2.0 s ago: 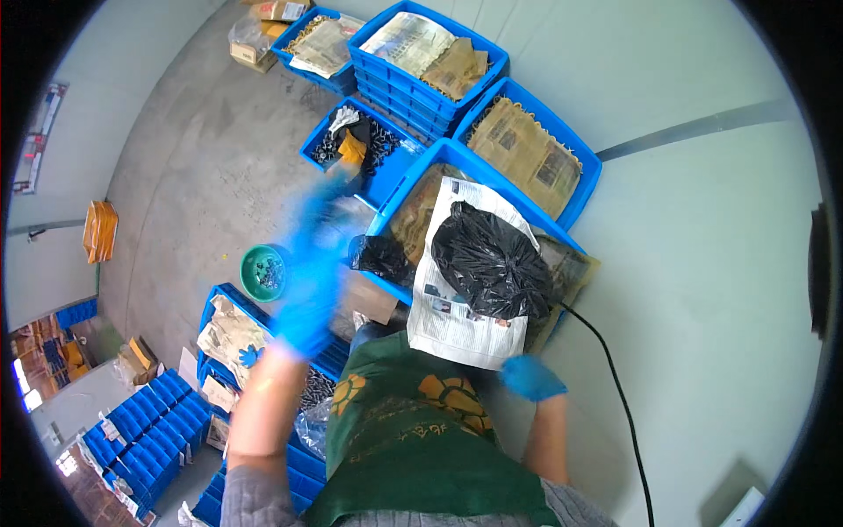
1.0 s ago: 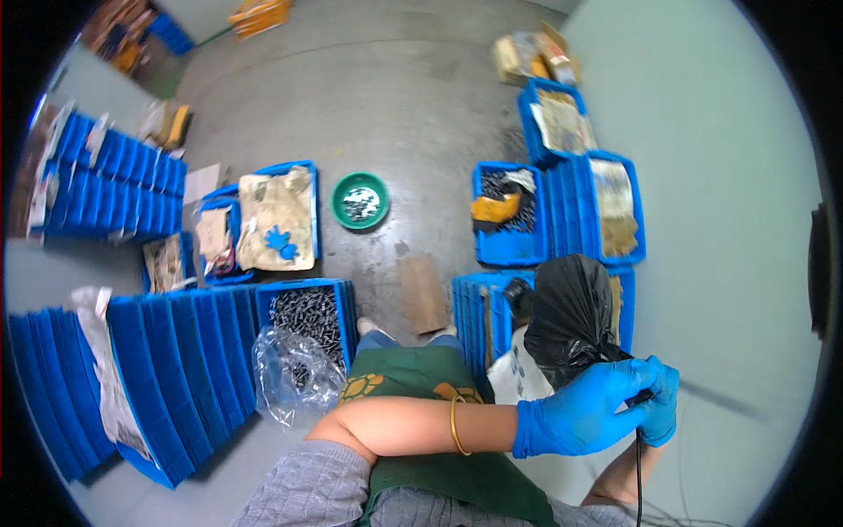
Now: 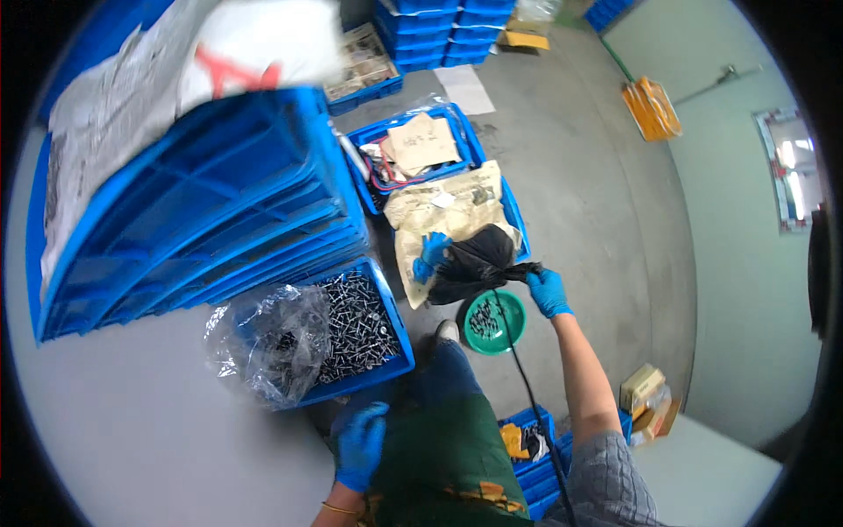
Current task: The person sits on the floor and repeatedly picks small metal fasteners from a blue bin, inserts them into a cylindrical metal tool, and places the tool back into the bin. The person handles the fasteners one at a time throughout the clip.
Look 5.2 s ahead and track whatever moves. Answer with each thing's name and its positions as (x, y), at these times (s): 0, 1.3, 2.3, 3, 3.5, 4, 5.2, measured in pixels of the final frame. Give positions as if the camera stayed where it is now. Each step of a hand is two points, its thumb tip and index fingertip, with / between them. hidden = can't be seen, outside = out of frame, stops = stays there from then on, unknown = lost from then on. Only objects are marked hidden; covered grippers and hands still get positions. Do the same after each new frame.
black plastic bag: (474, 265) (432, 341) (482, 254) (497, 259) (416, 229) (407, 236) (395, 280)
left hand: (380, 423)/(382, 411) (326, 466)/(327, 459) (332, 437)/(330, 426) (326, 403)/(328, 395) (320, 391)/(321, 382) (323, 387)/(324, 378) outside
right hand: (529, 275)/(528, 274) (448, 379)/(438, 371) (485, 241)/(520, 222) (525, 222)/(517, 212) (452, 199)/(450, 188) (437, 186)/(440, 178) (431, 440)/(413, 425)

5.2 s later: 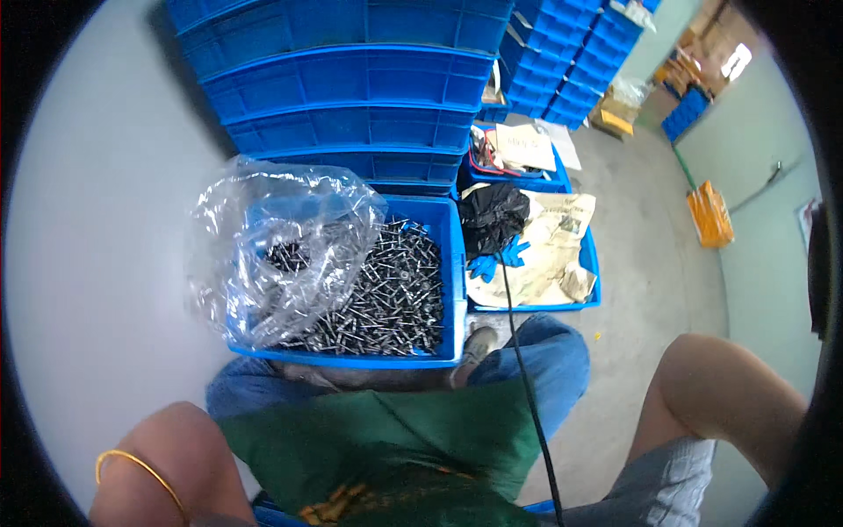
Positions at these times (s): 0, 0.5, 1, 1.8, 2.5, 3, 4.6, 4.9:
right hand: (597, 330)/(568, 267) (612, 381)/(583, 314) (597, 237)/(591, 208) (594, 307)/(588, 228) (521, 356)/(503, 288) (582, 210)/(575, 184) (390, 291)/(389, 303) (390, 295)/(391, 309)

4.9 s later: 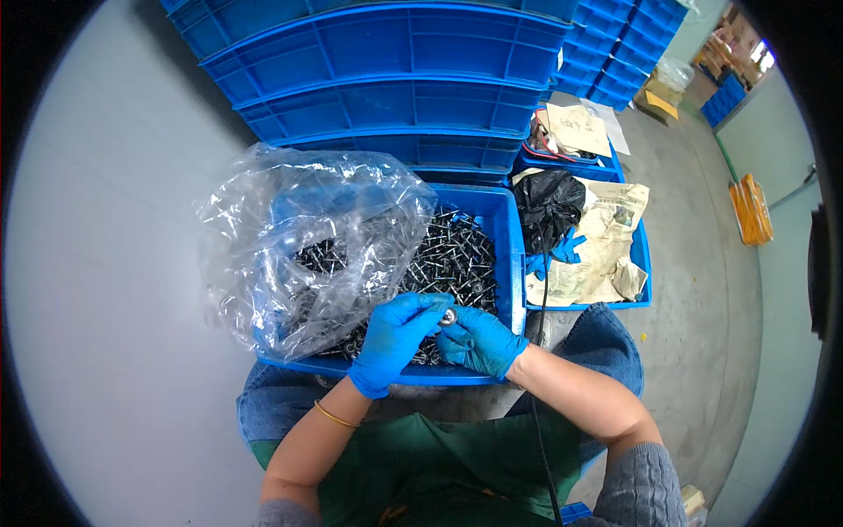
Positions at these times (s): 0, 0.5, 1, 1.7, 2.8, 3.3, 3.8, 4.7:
metal pin with round head: (447, 318) (446, 307) (409, 308) (397, 321) hidden hidden hidden hidden
metal pin with round head: hidden hidden hidden (453, 275) (436, 310) (441, 312) (428, 307) hidden
left hand: (440, 314)/(447, 301) (445, 323)/(447, 292) (397, 304)/(408, 290) (402, 302)/(415, 290) (430, 311)/(437, 301) (427, 310)/(439, 302) (432, 307)/(435, 295) (426, 314)/(430, 294)
right hand: (445, 307)/(447, 323) (445, 297)/(440, 310) (488, 287)/(483, 282) (463, 273)/(465, 282) (435, 297)/(425, 307) (434, 301)/(421, 305) (439, 283)/(435, 306) (453, 288)/(448, 295)

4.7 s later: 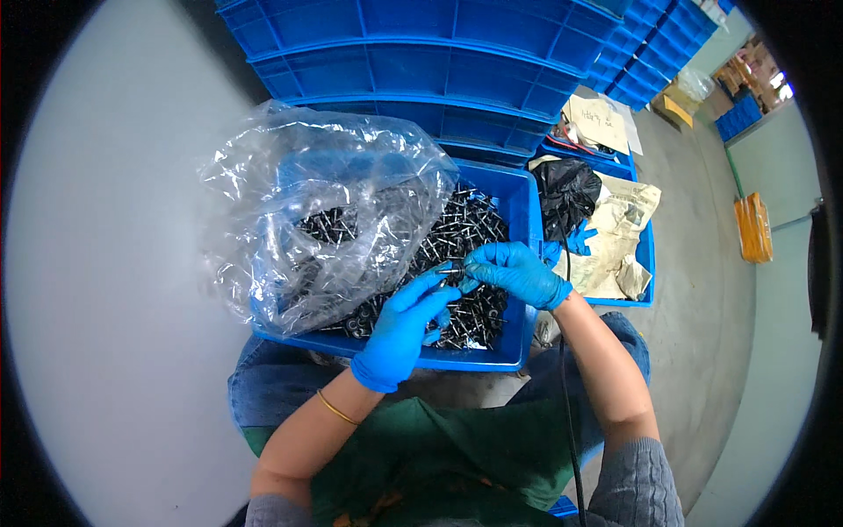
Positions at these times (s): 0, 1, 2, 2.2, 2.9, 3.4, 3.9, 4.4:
metal pin with round head: (454, 271) (465, 297) (441, 286) (450, 297) (419, 297) hidden hidden hidden
metal pin with round head: hidden hidden hidden hidden hidden (472, 280) (470, 277) (457, 292)
left hand: (445, 293)/(449, 272) (457, 307)/(456, 283) (434, 282)/(444, 288) (444, 294)/(454, 304) (416, 278)/(430, 284) (429, 279)/(434, 262) (459, 294)/(455, 261) (453, 285)/(460, 271)
right hand: (474, 268)/(466, 275) (472, 288)/(442, 282) (460, 283)/(446, 272) (453, 283)/(441, 284) (502, 299)/(500, 295) (487, 285)/(484, 275) (470, 283)/(464, 269) (462, 301)/(455, 289)

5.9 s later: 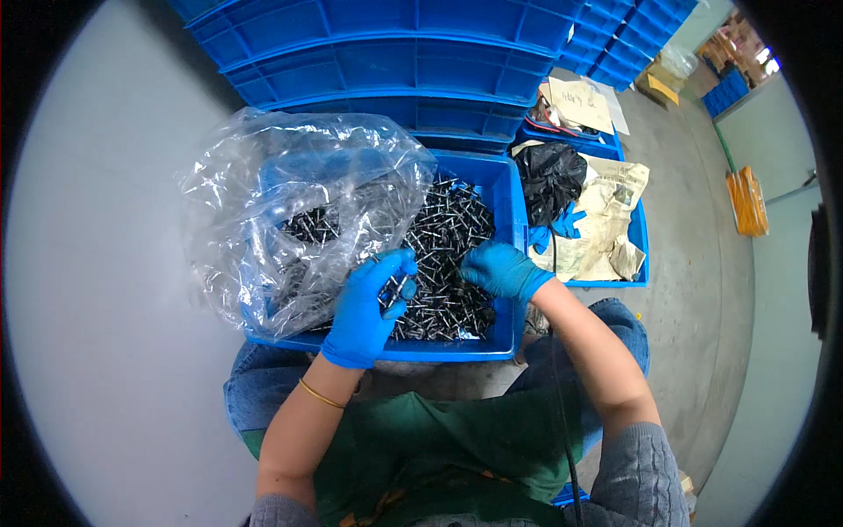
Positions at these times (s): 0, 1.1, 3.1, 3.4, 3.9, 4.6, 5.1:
metal pin with round head: hidden (444, 270) (424, 273) (423, 273) (432, 276) hidden hidden
metal pin with round head: hidden hidden hidden hidden (452, 258) (479, 245) (456, 263)
left hand: (399, 265)/(410, 255) (443, 279)/(432, 253) (411, 268)/(432, 269) (415, 270)/(433, 276) (425, 272)/(443, 273) (426, 279)/(433, 267) (438, 280)/(442, 267)
right hand: (468, 274)/(469, 274) (449, 249)/(441, 266) (467, 293)/(458, 273) (479, 296)/(466, 280) (475, 255)/(460, 246) (485, 236)/(472, 240) (468, 251)/(457, 250)

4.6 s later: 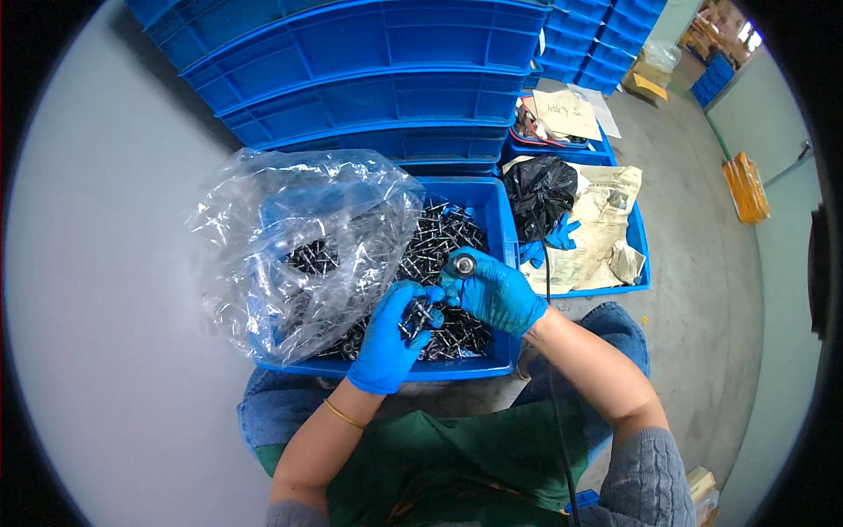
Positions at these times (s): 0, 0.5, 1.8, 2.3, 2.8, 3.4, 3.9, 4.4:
metal pin with round head: (464, 266) (443, 286) hidden hidden hidden (409, 310) hidden hidden
metal pin with round head: hidden hidden hidden (450, 292) (444, 292) (440, 293) (420, 288) (430, 301)
left hand: (416, 303)/(422, 290) (427, 303)/(430, 290) (390, 288)/(400, 276) (397, 293)/(401, 275) (437, 312)/(440, 288) (444, 306)/(433, 275) (431, 335)/(425, 286) (440, 343)/(438, 292)
right hand: (468, 257)/(456, 263) (453, 273)/(443, 273) (476, 304)/(469, 296) (461, 292)/(457, 283) (446, 286)/(423, 288) (448, 284)/(426, 290) (435, 305)/(426, 264) (441, 294)/(428, 290)

